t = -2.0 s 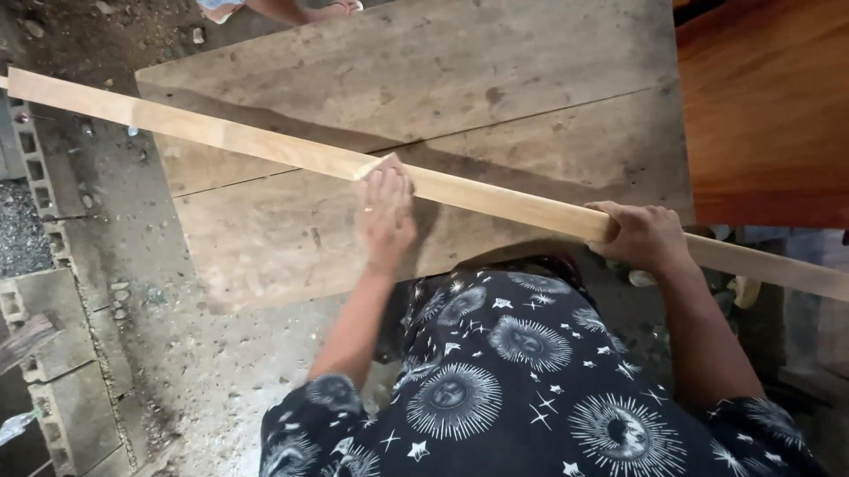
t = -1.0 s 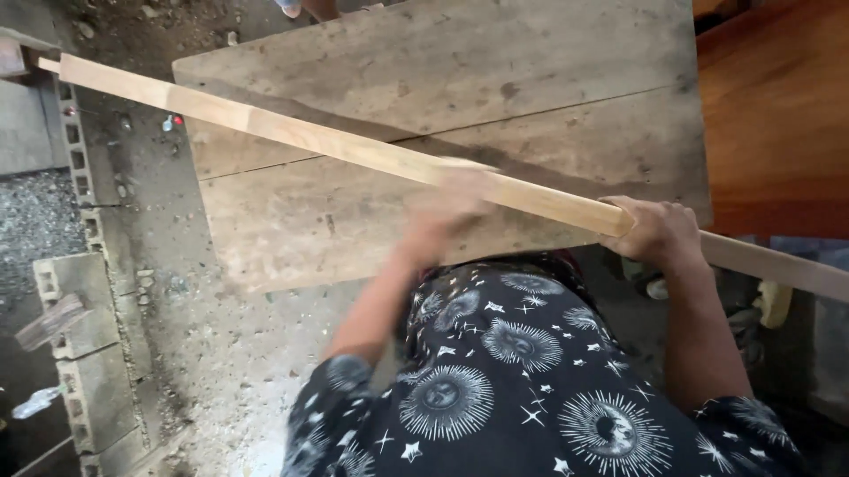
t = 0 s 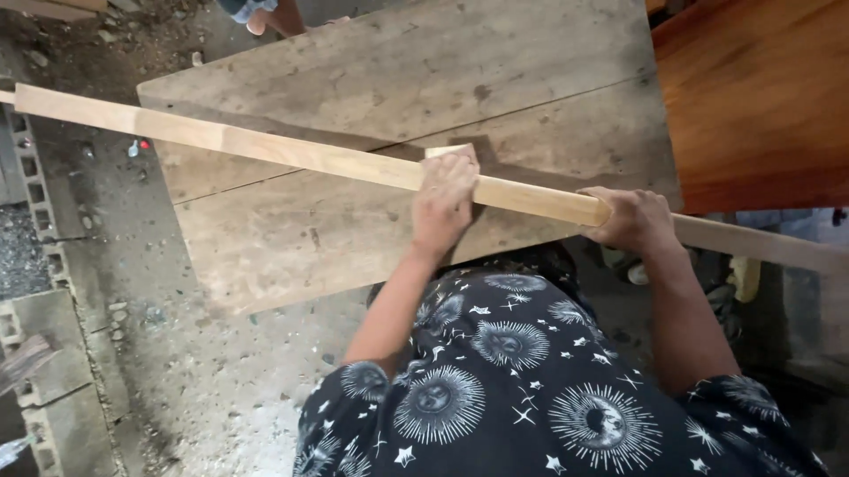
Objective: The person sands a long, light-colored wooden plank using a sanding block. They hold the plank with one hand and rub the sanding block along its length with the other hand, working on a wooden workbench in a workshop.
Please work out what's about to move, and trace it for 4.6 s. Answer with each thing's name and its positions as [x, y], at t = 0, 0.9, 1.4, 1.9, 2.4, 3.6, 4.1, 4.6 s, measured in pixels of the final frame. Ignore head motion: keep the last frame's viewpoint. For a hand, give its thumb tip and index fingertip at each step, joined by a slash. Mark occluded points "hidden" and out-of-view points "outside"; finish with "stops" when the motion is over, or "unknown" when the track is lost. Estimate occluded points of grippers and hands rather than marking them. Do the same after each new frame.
sanding block with sandpaper: [450, 163] [484, 174] [548, 190] [457, 162] [363, 144] [351, 155] [473, 179] [390, 148]
left hand: [473, 179]/[478, 167] [489, 202]/[508, 189] [551, 222]/[563, 205] [472, 189]/[484, 172] [388, 165]/[397, 149] [385, 176]/[383, 159] [474, 209]/[487, 190] [406, 167]/[408, 146]

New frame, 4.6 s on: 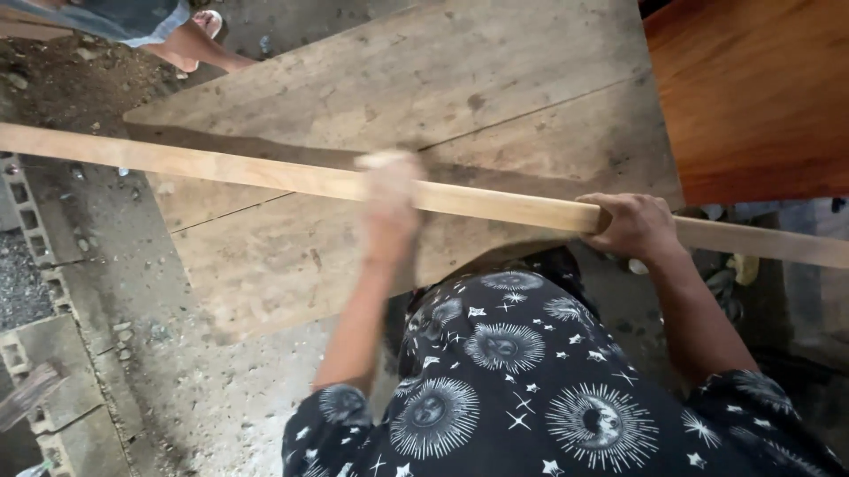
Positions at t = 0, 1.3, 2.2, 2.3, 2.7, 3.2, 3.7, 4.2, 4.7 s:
sanding block with sandpaper: [387, 170] [292, 178] [453, 174] [486, 189] [329, 162] [328, 164] [383, 187] [506, 191] [397, 181]
left hand: [404, 187]/[406, 166] [327, 208]/[325, 207] [458, 201]/[472, 178] [483, 222]/[503, 196] [360, 180]/[362, 164] [359, 180]/[359, 166] [406, 206]/[416, 191] [511, 227]/[522, 206] [407, 199]/[413, 178]
right hand: [583, 238]/[581, 199] [580, 238]/[581, 200] [541, 233]/[543, 198] [541, 235]/[542, 198] [540, 231]/[544, 194] stops

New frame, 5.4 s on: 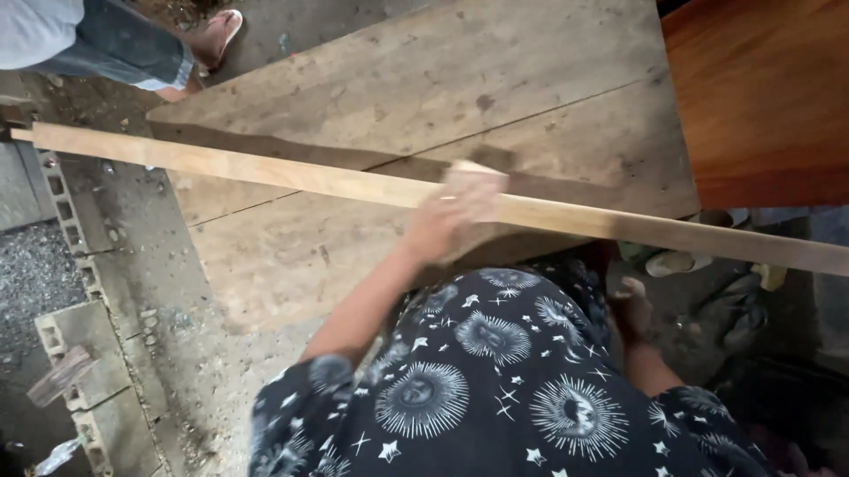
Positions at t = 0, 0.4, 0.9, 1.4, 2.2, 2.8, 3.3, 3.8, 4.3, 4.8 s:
sanding block with sandpaper: [475, 184] [418, 193] [396, 198] [430, 200] [427, 188] [340, 182] [429, 189] [446, 176] [512, 213] [324, 189]
left hand: [468, 223]/[491, 206] [431, 227]/[443, 201] [409, 233]/[426, 213] [436, 234]/[460, 212] [443, 225]/[457, 206] [364, 204]/[368, 190] [441, 216]/[451, 191] [462, 198]/[476, 186] [379, 231]/[364, 225] [278, 256]/[253, 276]
right hand: [611, 290]/[618, 278] [616, 267]/[635, 272] [616, 264]/[622, 265] [631, 262]/[643, 254] [636, 269]/[644, 268] [610, 275]/[614, 273] [537, 233]/[546, 194] [536, 232]/[544, 186] [506, 238]/[487, 225] [347, 193]/[321, 192]

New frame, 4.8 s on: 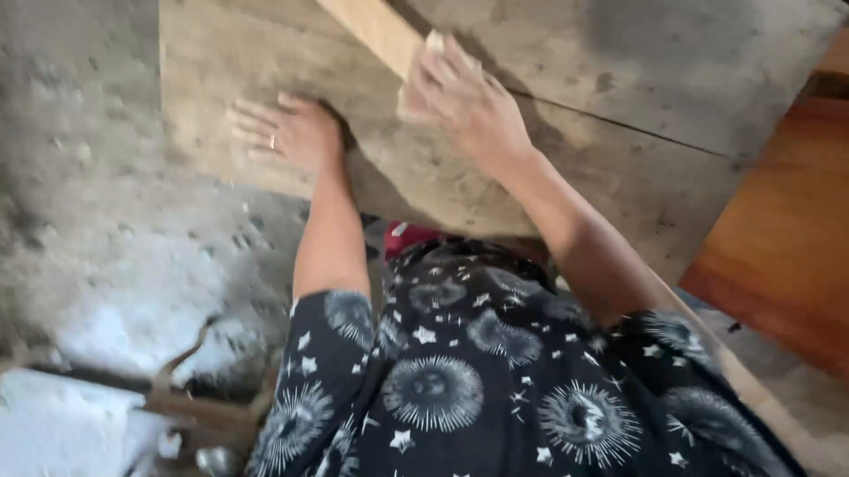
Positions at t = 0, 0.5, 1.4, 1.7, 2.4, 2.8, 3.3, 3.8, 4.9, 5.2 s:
sanding block with sandpaper: [430, 77] [486, 156] outside outside [363, 39] [355, 39] [360, 38] [361, 41] outside [380, 49]
right hand: [451, 100]/[425, 78] [501, 172]/[471, 156] [318, 26]/[299, 3] [311, 13]/outside [361, 59]/[346, 47] [356, 58]/[336, 39] [375, 70]/[342, 36] [367, 68]/[342, 33] [329, 20]/outside [373, 95]/[369, 43]

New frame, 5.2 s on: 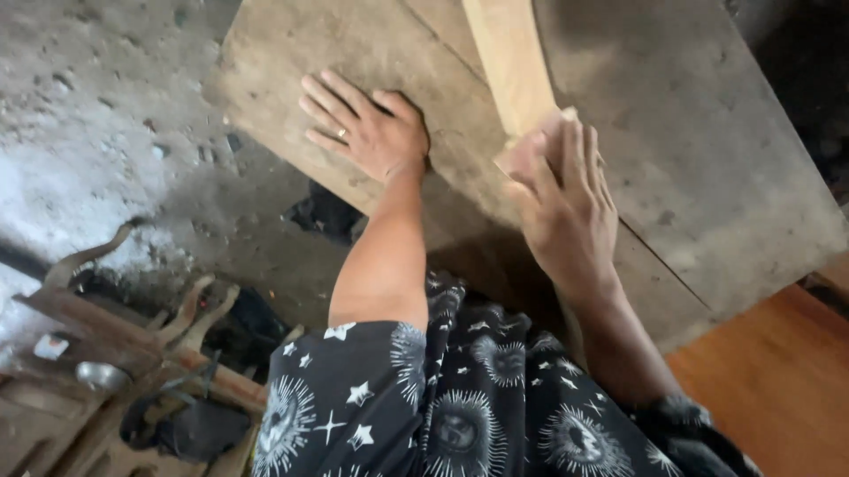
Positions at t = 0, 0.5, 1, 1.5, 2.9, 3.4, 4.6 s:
sanding block with sandpaper: [539, 146] [514, 41] [525, 65] [544, 176] [549, 152] [538, 157] [533, 154]
right hand: [506, 182]/[530, 134] [503, 59]/outside [523, 91]/[510, 56] [527, 186]/[516, 162] [538, 169]/[521, 128] [523, 167]/[523, 128] [534, 163]/[548, 156]

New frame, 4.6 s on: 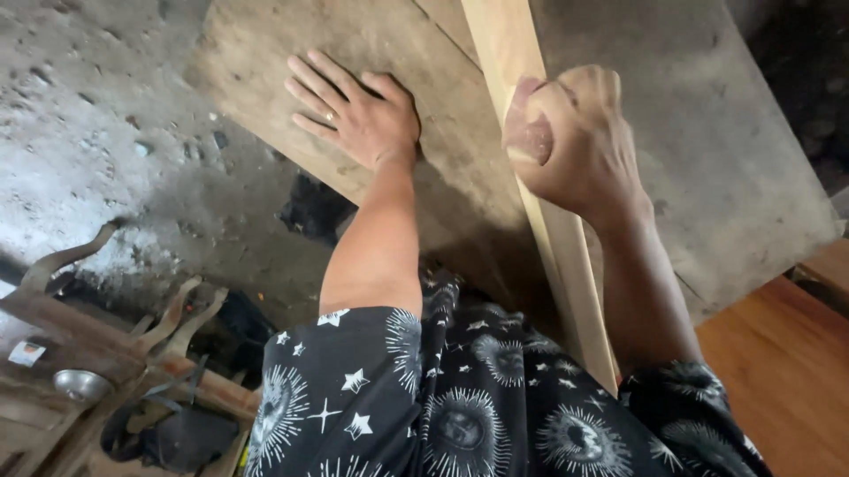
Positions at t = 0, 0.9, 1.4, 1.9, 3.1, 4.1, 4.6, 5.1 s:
sanding block with sandpaper: [531, 122] [538, 25] outside [550, 35] outside outside [542, 62] [540, 73]
right hand: [531, 133]/[546, 124] [509, 50]/[512, 22] [499, 31]/outside [523, 55]/[533, 46] outside outside/[563, 45] [531, 77]/[523, 43] [522, 77]/[539, 70]

